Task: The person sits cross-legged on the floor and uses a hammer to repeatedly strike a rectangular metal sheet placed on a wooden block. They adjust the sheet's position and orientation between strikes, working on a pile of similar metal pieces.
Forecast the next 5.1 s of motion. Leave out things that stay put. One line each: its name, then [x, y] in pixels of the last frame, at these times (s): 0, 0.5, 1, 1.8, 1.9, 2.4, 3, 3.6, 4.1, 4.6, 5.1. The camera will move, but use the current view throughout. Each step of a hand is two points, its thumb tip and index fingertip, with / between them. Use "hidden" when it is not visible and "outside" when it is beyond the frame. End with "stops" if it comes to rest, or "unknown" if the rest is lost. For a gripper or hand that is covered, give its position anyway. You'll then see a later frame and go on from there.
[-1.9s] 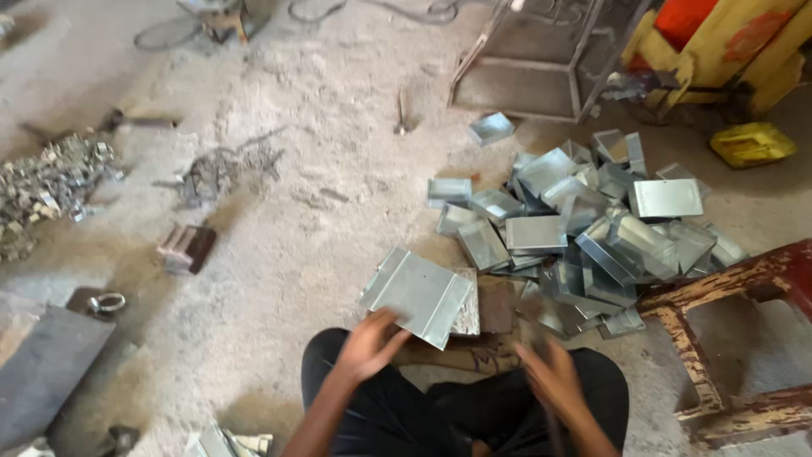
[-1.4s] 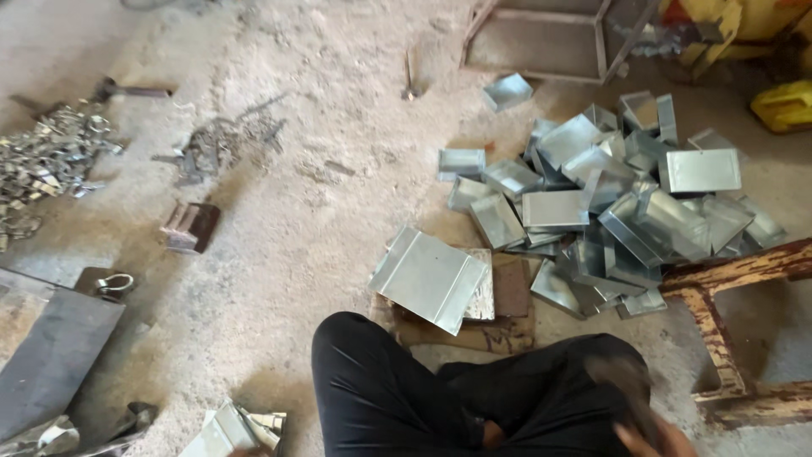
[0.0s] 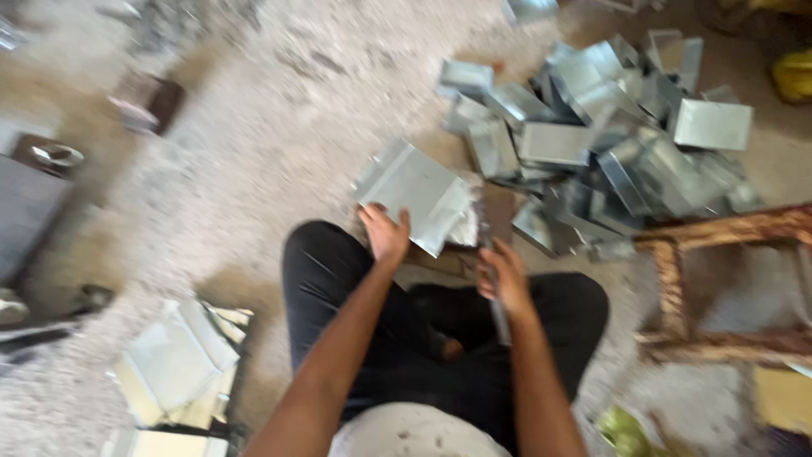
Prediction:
flat creased metal sheet: [412, 197] [405, 201] [407, 178] [392, 200] [390, 202] [383, 201] [384, 206] [381, 205] [381, 201] [381, 200] [384, 212]
ball-peen hammer: [490, 260] [466, 280] [468, 274] [479, 264] [473, 270] [569, 241] [473, 254] [477, 261] [642, 381] [606, 252] [471, 250]
left hand: [404, 213]/[381, 210] [398, 227]/[367, 222] [372, 187]/[332, 167] [347, 198]/[338, 184] [347, 196]/[338, 182] [352, 193]/[339, 182] [346, 201]/[340, 190] [346, 201]/[343, 193] [342, 192]/[340, 184] [340, 195]/[338, 189] [341, 200]/[338, 193]
right hand: [487, 256]/[484, 250] [472, 276]/[456, 279] [475, 272]/[457, 279] [471, 283]/[469, 292] [469, 286]/[467, 293] [557, 298]/[535, 294] [480, 284]/[473, 303] [473, 286]/[469, 300] [607, 374]/[568, 319] [562, 305]/[524, 291] [481, 283]/[470, 301]

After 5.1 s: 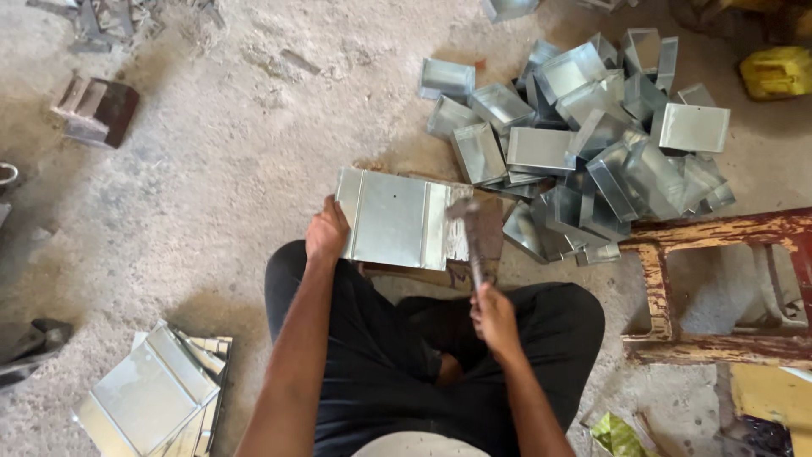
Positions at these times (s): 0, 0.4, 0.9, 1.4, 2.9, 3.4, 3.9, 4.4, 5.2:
flat creased metal sheet: [391, 220] [393, 213] [392, 215] [390, 214] [388, 216] [391, 221] [395, 211] [391, 205] [383, 204]
ball-peen hammer: [475, 251] [684, 373] [655, 224] [518, 194] [479, 223] [471, 230] [493, 221] [484, 239] [462, 247]
right hand: [486, 285]/[474, 302] [610, 344]/[573, 306] [596, 277]/[558, 269] [517, 252]/[501, 271] [477, 253]/[470, 271] [486, 257]/[482, 279] [499, 271]/[489, 293] [490, 275]/[479, 291] [484, 279]/[480, 292]

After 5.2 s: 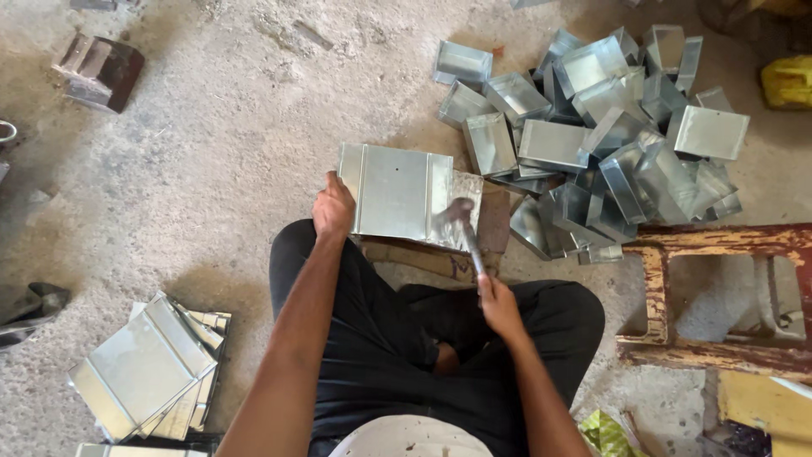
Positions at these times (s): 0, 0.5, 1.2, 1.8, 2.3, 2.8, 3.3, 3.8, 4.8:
flat creased metal sheet: [395, 193] [400, 196] [390, 188] [400, 185] [396, 184] [425, 198] [427, 196] [425, 165] [414, 175]
ball-peen hammer: [471, 241] [509, 237] [470, 234] [476, 251] [491, 255] [492, 265] [495, 260] [472, 271] [569, 230]
left hand: [342, 182]/[336, 178] [346, 183]/[339, 174] [338, 180]/[334, 176] [347, 178]/[340, 171] [343, 175]/[336, 172] [438, 269]/[429, 272] [403, 183]/[381, 170] [410, 164]/[388, 168] [397, 176]/[375, 179]
right hand: [491, 274]/[486, 287] [514, 279]/[503, 296] [490, 270]/[485, 289] [490, 288]/[485, 304] [501, 291]/[492, 312] [502, 294]/[485, 314] [496, 293]/[485, 296] [470, 290]/[461, 298] [554, 274]/[543, 283]

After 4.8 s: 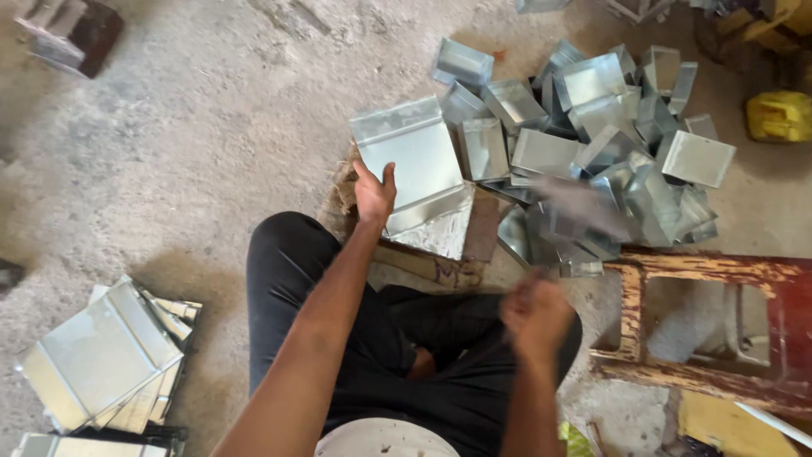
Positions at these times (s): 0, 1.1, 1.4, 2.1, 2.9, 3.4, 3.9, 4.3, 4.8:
flat creased metal sheet: [410, 163] [394, 174] [393, 172] [396, 180] [393, 182] [414, 168] [412, 159] [420, 161] [427, 164]
ball-peen hammer: [565, 239] [478, 244] [614, 233] [601, 237] [486, 237] [505, 231] [486, 237] [569, 260] [660, 298]
left hand: [392, 163]/[368, 162] [375, 176]/[349, 169] [374, 171]/[350, 166] [377, 183]/[343, 168] [372, 179]/[340, 163] [390, 174]/[360, 159] [392, 162]/[361, 147] [397, 163]/[369, 144] [406, 164]/[372, 143]
right hand: [545, 281]/[532, 288] [467, 272]/[459, 284] [589, 284]/[554, 298] [579, 277]/[547, 280] [493, 266]/[482, 283] [512, 264]/[496, 281] [494, 265]/[484, 281] [529, 282]/[509, 280] [596, 311]/[566, 292]

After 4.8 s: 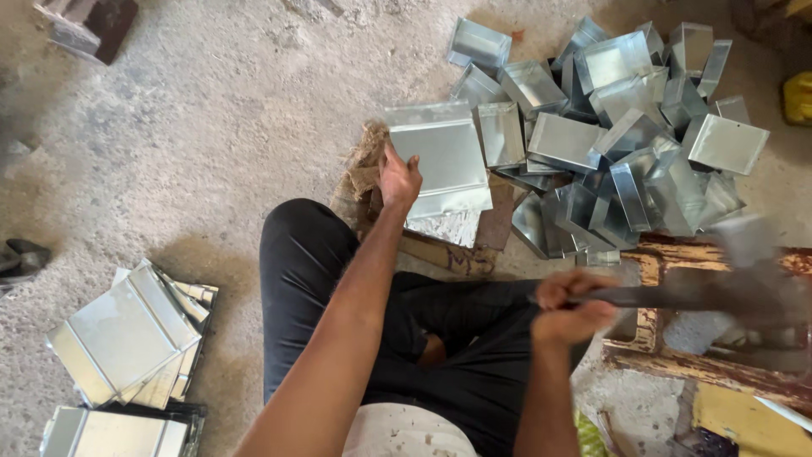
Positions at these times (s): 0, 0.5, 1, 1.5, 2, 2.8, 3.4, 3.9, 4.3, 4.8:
ball-peen hammer: [679, 297] [722, 276] [598, 211] [486, 239] [501, 262] [509, 224] [490, 226] [455, 248] [592, 329] [534, 261]
right hand: [611, 310]/[580, 290] [657, 300]/[611, 287] [591, 271]/[557, 282] [491, 268]/[479, 281] [487, 280]/[490, 288] [511, 266]/[497, 277] [495, 272]/[478, 283] [470, 280]/[460, 287] [530, 333]/[513, 303] [513, 307]/[492, 302]

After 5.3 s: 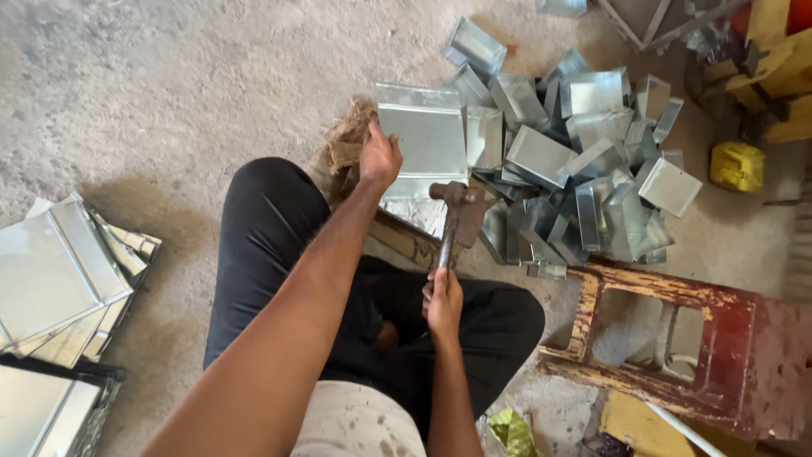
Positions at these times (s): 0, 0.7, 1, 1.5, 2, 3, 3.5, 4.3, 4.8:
flat creased metal sheet: [421, 142] [440, 166] [440, 166] [440, 166] [440, 166] [421, 156] [404, 151] [433, 166] [406, 183]
ball-peen hammer: [449, 231] [430, 235] [444, 259] [444, 259] [444, 259] [422, 235] [436, 255] [456, 252] [474, 253]
left hand: [395, 138]/[378, 119] [380, 193]/[368, 157] [195, 277]/[175, 257] [258, 337]/[263, 331] [232, 307]/[233, 297] [395, 165]/[375, 137] [374, 150]/[360, 127] [383, 196]/[434, 191] [368, 168]/[354, 129]
right hand: [445, 271]/[431, 281] [409, 238]/[408, 245] [518, 288]/[519, 277] [543, 348]/[547, 350] [526, 318]/[529, 317] [401, 239]/[419, 228] [414, 263]/[423, 260] [434, 253]/[440, 251] [441, 269]/[459, 258]

